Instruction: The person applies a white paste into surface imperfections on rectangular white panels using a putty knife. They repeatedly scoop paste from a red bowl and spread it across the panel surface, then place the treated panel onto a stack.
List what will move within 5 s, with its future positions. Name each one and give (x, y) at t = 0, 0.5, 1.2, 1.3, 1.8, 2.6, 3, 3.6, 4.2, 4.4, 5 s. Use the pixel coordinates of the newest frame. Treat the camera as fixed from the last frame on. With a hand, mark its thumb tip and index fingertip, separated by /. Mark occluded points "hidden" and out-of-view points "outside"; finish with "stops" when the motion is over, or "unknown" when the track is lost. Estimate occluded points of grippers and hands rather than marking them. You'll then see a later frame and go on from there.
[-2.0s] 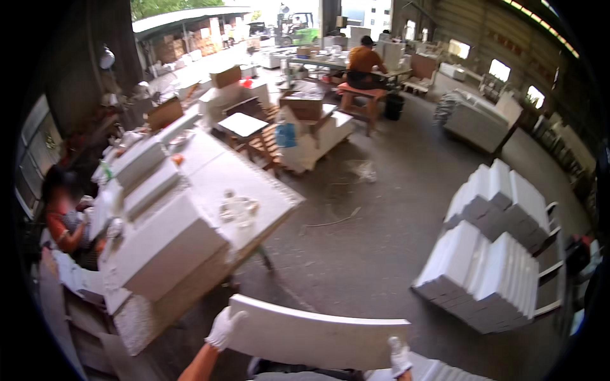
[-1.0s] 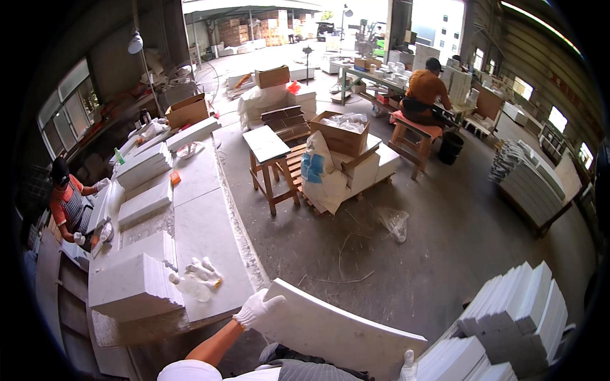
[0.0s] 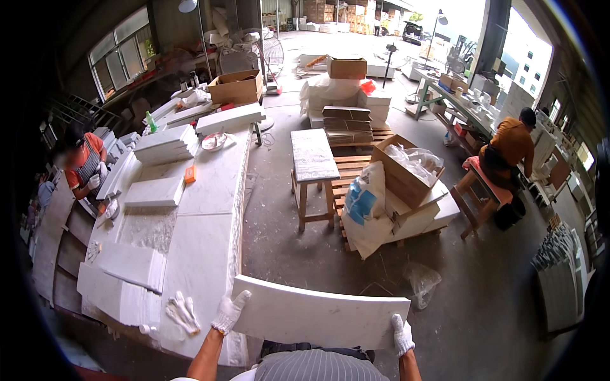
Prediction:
white marble panel: (319, 316) (302, 233) (265, 182) (260, 175) (244, 157) (237, 120) (233, 119) (224, 122) (224, 119) (225, 119) (229, 126)
left hand: (247, 295)/(244, 293) (237, 235)/(233, 245) (218, 193)/(216, 205) (213, 181)/(211, 193) (205, 169)/(203, 179) (211, 122)/(207, 131) (208, 124)/(203, 136) (203, 126)/(197, 140) (201, 127)/(192, 127) (201, 129)/(192, 129) (214, 126)/(206, 124)
right hand: (395, 316)/(391, 316) (364, 215)/(361, 223) (310, 164)/(311, 173) (306, 158)/(307, 167) (282, 137)/(284, 146) (270, 103)/(271, 114) (263, 104)/(265, 114) (252, 107)/(258, 116) (255, 109)/(258, 119) (256, 112)/(260, 118) (243, 107)/(249, 113)

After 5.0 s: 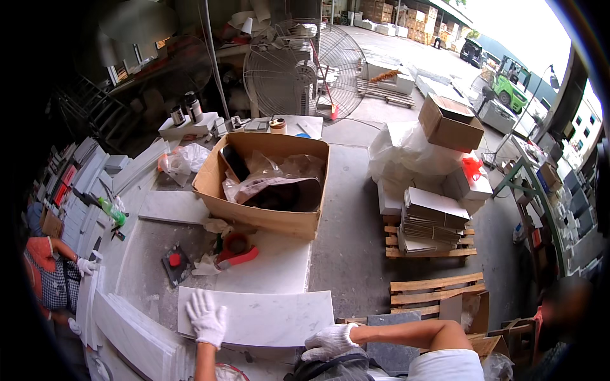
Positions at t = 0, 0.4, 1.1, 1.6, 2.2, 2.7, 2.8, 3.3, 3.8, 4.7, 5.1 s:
left hand: (224, 310)/(205, 293) (356, 342)/(359, 323) outside outside outside outside outside outside outside outside outside
right hand: (303, 356)/(314, 351) (288, 359)/(286, 352) outside outside/(324, 372) (330, 370)/(331, 360) (334, 364)/(340, 356) (336, 361)/(338, 354) (355, 338)/(357, 330) (337, 358)/(340, 349) (333, 367)/(332, 354) (341, 363)/(340, 353)

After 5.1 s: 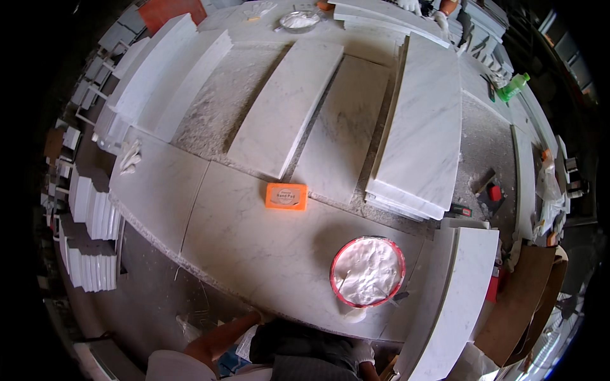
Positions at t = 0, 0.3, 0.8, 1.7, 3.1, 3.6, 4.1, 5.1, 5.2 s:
left hand: (279, 314)/(278, 307) (263, 324)/(269, 318) (254, 299)/(254, 295) (271, 324)/(266, 318) (303, 326)/(307, 323) (283, 289)/(283, 282) stops
right hand: (340, 344)/(347, 339) (340, 354)/(342, 350) (334, 348)/(341, 340) (288, 352)/(290, 342) (410, 372)/(431, 353) (458, 256)/(479, 235) (468, 220)/(487, 207) (407, 350)/(427, 329) (404, 356)/(422, 337)

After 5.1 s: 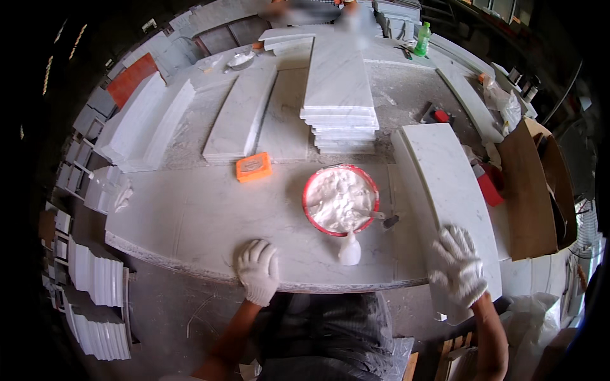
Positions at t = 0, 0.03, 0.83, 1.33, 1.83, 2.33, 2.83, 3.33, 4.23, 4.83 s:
left hand: (278, 256)/(275, 247) (277, 257)/(274, 248) (274, 255)/(273, 248) (276, 254)/(274, 247) (284, 261)/(282, 252) (265, 251)/(263, 244) (267, 252)/(264, 246) (270, 254)/(270, 247) (272, 254)/(271, 247) (275, 255)/(273, 248)
right hand: (431, 272)/(439, 240) (433, 283)/(440, 252) (446, 170)/(458, 150) (429, 133)/(441, 127) (421, 265)/(439, 232) (381, 316)/(400, 292) (343, 334)/(347, 315) (450, 304)/(474, 281) (459, 200)/(477, 182) (429, 197)/(439, 173)

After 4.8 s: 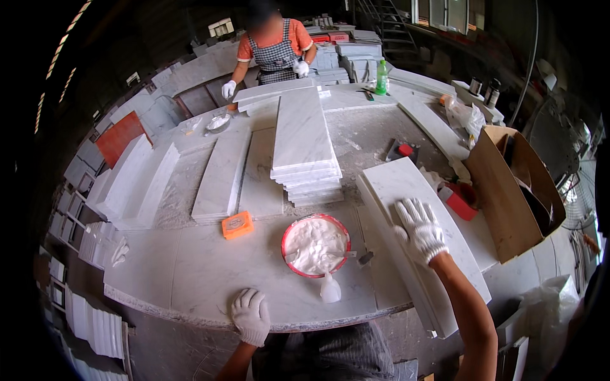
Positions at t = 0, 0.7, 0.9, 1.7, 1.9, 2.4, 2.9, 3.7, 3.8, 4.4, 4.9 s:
wooden stool with gray top: (405, 371) (405, 371) (405, 371) (405, 371) hidden hidden hidden hidden hidden hidden outside
left hand: (264, 302)/(262, 295) (269, 310)/(267, 304) (279, 350)/(280, 344) (276, 372)/(280, 366) (274, 371)/(278, 364) (271, 357)/(274, 352) (270, 346)/(272, 342) (268, 359)/(269, 356) (268, 359)/(269, 355) (279, 355)/(279, 350) (281, 355)/(280, 343)
right hand: (395, 229)/(401, 205) (447, 332)/(464, 316) (436, 346)/(447, 337) (422, 349)/(415, 353) (419, 348)/(412, 354) (417, 344)/(417, 354) (416, 332)/(420, 344) (410, 334)/(418, 346) (408, 338)/(416, 350) (412, 334)/(418, 338) (416, 337)/(422, 338)

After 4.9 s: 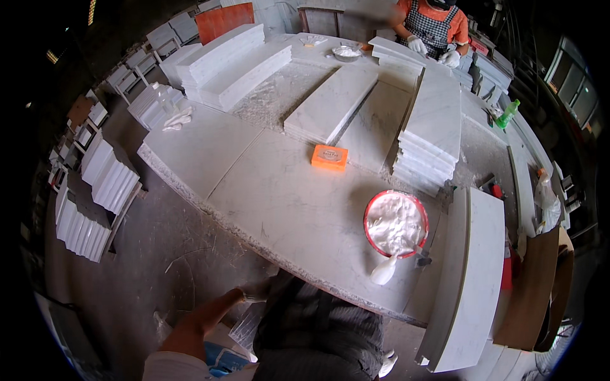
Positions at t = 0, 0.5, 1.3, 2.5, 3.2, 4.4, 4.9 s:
small white squeeze bottle: (384, 271) (384, 271) (384, 271) (384, 271) (384, 271) (387, 272) (527, 174)
wooden stool with gray top: (248, 329) (244, 333) hidden (389, 369) stops
left hand: (277, 295)/(283, 283) (262, 304)/(254, 284) (250, 318)/(248, 307) (264, 299)/(253, 295) (364, 283)/(364, 264) (390, 284)/(393, 265) (531, 193)/(519, 163)
right hand: (391, 349)/(393, 354) (384, 352)/(390, 349) (367, 368)/(373, 369) (471, 280)/(487, 259) (460, 275)/(477, 249) (472, 230)/(478, 216) (472, 228)/(478, 216)

